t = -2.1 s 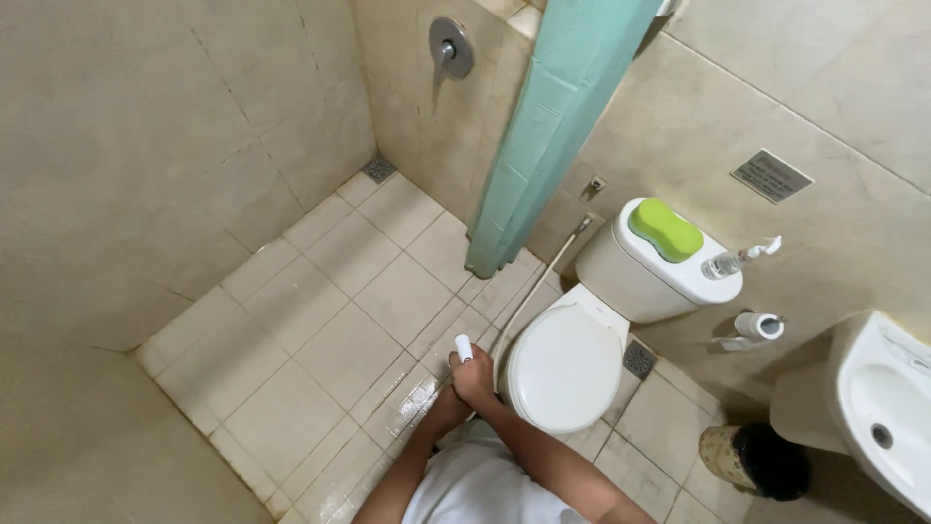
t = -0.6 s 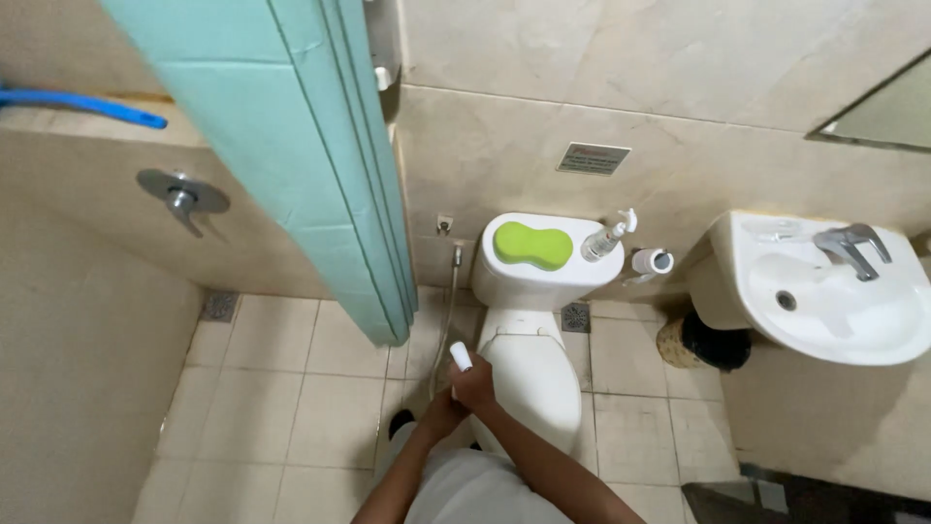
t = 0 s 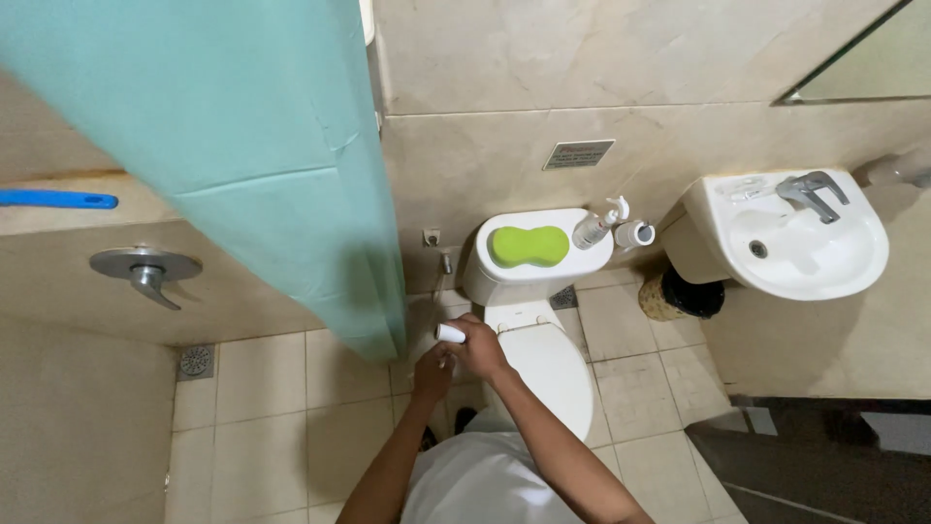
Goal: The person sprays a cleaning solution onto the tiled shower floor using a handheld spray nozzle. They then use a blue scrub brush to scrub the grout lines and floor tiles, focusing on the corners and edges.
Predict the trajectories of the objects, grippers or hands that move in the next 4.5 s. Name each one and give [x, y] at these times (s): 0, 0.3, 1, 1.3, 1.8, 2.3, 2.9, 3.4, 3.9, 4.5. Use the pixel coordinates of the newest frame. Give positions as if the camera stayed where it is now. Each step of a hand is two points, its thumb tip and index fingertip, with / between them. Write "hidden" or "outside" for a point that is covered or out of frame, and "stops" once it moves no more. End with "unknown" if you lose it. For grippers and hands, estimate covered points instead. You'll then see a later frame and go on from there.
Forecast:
white bidet spray nozzle: [451, 335] [443, 293] [432, 245] [427, 234] [419, 228] [412, 215] [409, 224] stops
left hand: [451, 356]/[453, 346] [444, 307]/[438, 305] [434, 242]/[422, 233] [434, 225]/[419, 217] [423, 211]/[415, 214] [418, 251]/[418, 243] [448, 222]/[446, 208] [472, 215]/[466, 203] [398, 241]/[394, 241] [318, 343]/[316, 351]
right hand: [446, 345]/[444, 327] [444, 296]/[433, 279] [434, 239]/[425, 223] [430, 231]/[427, 219] [430, 219]/[433, 216] [421, 199]/[416, 189] [452, 195]/[451, 189] [492, 192]/[488, 183] [402, 231]/[397, 223] [337, 345]/[332, 338]

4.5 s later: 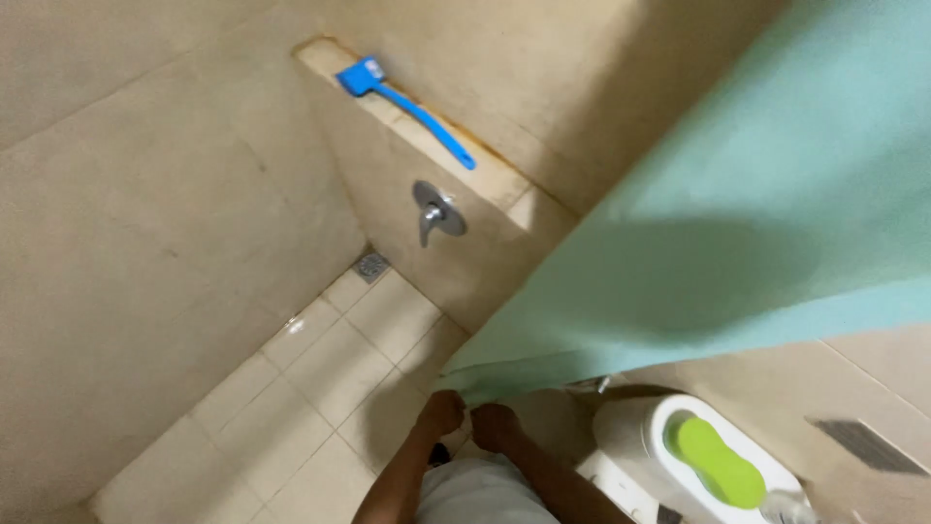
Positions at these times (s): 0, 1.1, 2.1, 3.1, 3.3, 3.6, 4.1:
blue scrub brush: [403, 103] [403, 103] [375, 151] [383, 260] [375, 284] [368, 334] [344, 433]
left hand: [463, 410]/[455, 413] [367, 200]/[361, 187] [390, 158]/[389, 154] [388, 270]/[395, 277] [385, 287]/[390, 292] [375, 326]/[381, 330] [347, 414]/[352, 418]
right hand: [476, 429]/[477, 418] [373, 196]/[368, 183] [400, 176]/[404, 170] [394, 283]/[405, 284] [384, 307]/[396, 309] [382, 350]/[386, 367] [365, 445]/[376, 454]

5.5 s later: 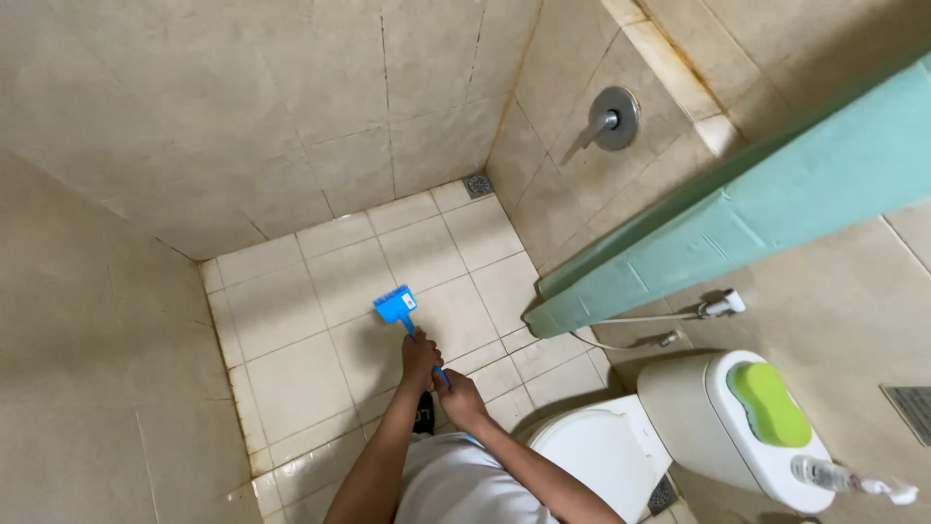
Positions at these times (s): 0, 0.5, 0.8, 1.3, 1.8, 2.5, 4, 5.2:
blue scrub brush: [420, 346] [421, 440] [409, 497] outside outside outside outside outside
left hand: [418, 326]/[425, 336] [417, 413]/[425, 425] [404, 465]/[412, 477] outside outside outside outside outside
right hand: [435, 372]/[439, 386] [440, 478]/[441, 488] outside outside outside outside outside outside

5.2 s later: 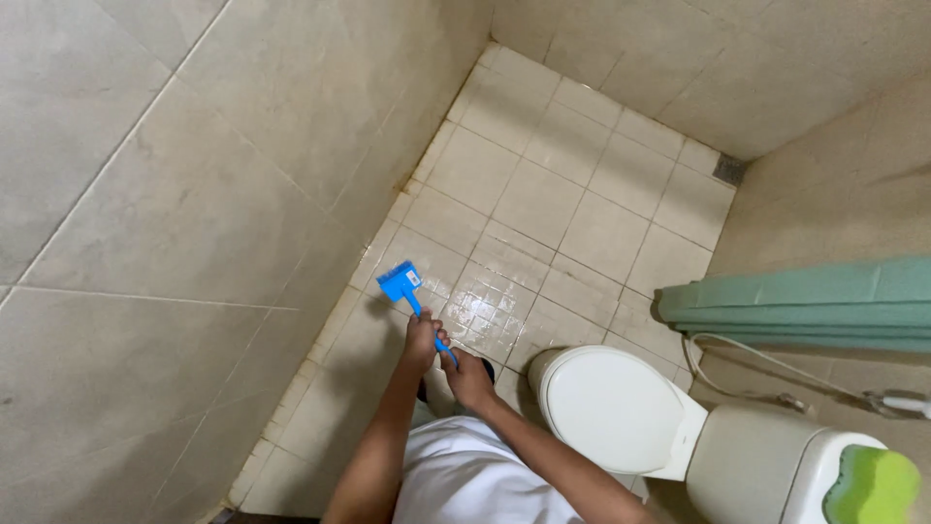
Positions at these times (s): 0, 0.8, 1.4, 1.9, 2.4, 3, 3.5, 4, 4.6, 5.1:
blue scrub brush: [426, 322] [419, 300] [444, 267] [445, 268] [444, 275] [445, 279] [439, 271] [438, 272] [442, 261] [450, 244]
left hand: [427, 307]/[431, 314] [423, 305]/[433, 307] [445, 261]/[450, 261] [448, 263]/[450, 256] [444, 264]/[449, 264] [442, 270]/[445, 268] [442, 263]/[447, 265] [443, 258]/[451, 268] stops
right hand: [441, 352]/[445, 364] [433, 337]/[433, 340] [450, 286]/[446, 292] [449, 278]/[444, 283] [452, 280]/[447, 286] [455, 285]/[451, 296] [448, 274]/[441, 283] [443, 274]/[440, 286] [438, 259]/[435, 274] [455, 237]/[449, 246]

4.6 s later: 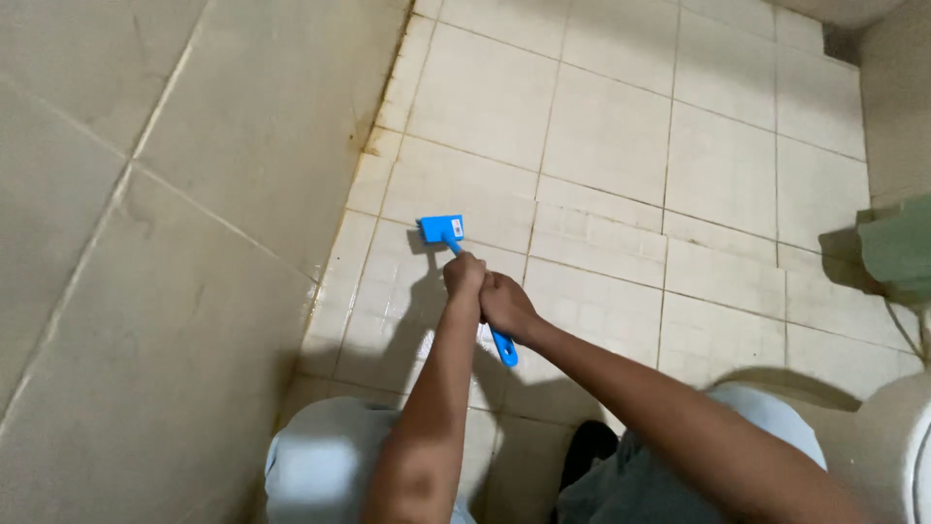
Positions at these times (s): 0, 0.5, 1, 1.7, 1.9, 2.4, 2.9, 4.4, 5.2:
blue scrub brush: [470, 274] [481, 240] [448, 252] [441, 234] [439, 243] [481, 244] [464, 249] [477, 253] [415, 238]
left hand: [461, 253]/[474, 269] [481, 257]/[498, 276] [454, 275]/[467, 294] [455, 267]/[455, 285] [447, 273]/[460, 291] [483, 276]/[494, 304] [472, 274]/[484, 300] [481, 281]/[490, 309] [437, 274]/[444, 285]
right hand: [479, 271]/[473, 302] [485, 225]/[472, 245] [437, 231]/[445, 252] [441, 224]/[430, 239] [439, 228]/[424, 244] [481, 234]/[462, 248] [465, 237]/[446, 251] [478, 240]/[460, 255] [408, 224]/[400, 232]

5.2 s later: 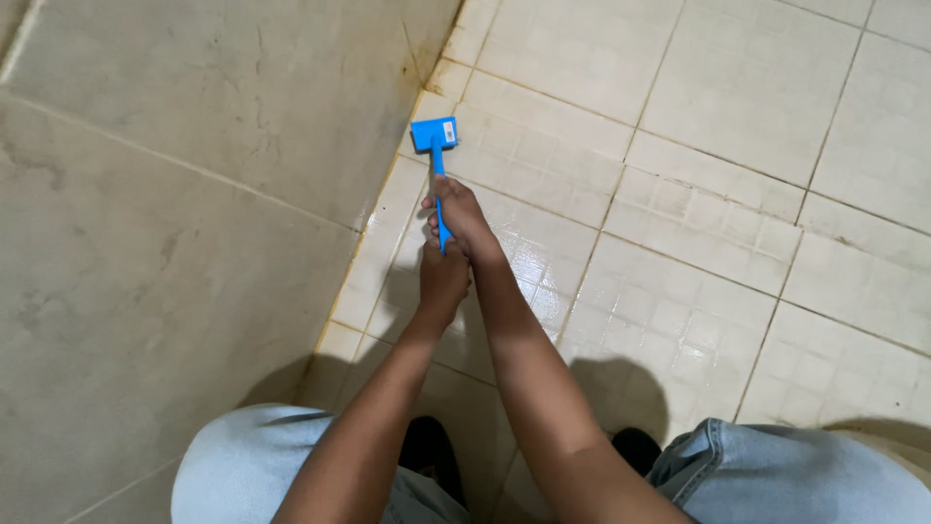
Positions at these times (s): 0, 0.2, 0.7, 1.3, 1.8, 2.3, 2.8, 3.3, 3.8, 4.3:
blue scrub brush: [439, 194] [442, 191] [468, 194] [493, 197] [528, 201] [533, 206] [548, 217] [560, 225] [571, 226] [584, 233]
left hand: [454, 238]/[463, 252] [455, 241]/[463, 246] [466, 244]/[468, 250] [484, 246]/[484, 250] [518, 243]/[511, 251] [526, 243]/[516, 256] [545, 253]/[538, 278] [553, 259]/[551, 288] [564, 264]/[559, 293] [574, 268]/[566, 297]
right hand: [438, 178]/[430, 186] [439, 172]/[431, 180] [467, 182]/[457, 185] [495, 185]/[481, 189] [531, 187]/[517, 189] [539, 188]/[521, 191] [555, 198]/[537, 201] [565, 206]/[546, 209] [577, 210]/[556, 212] [592, 213]/[571, 213]

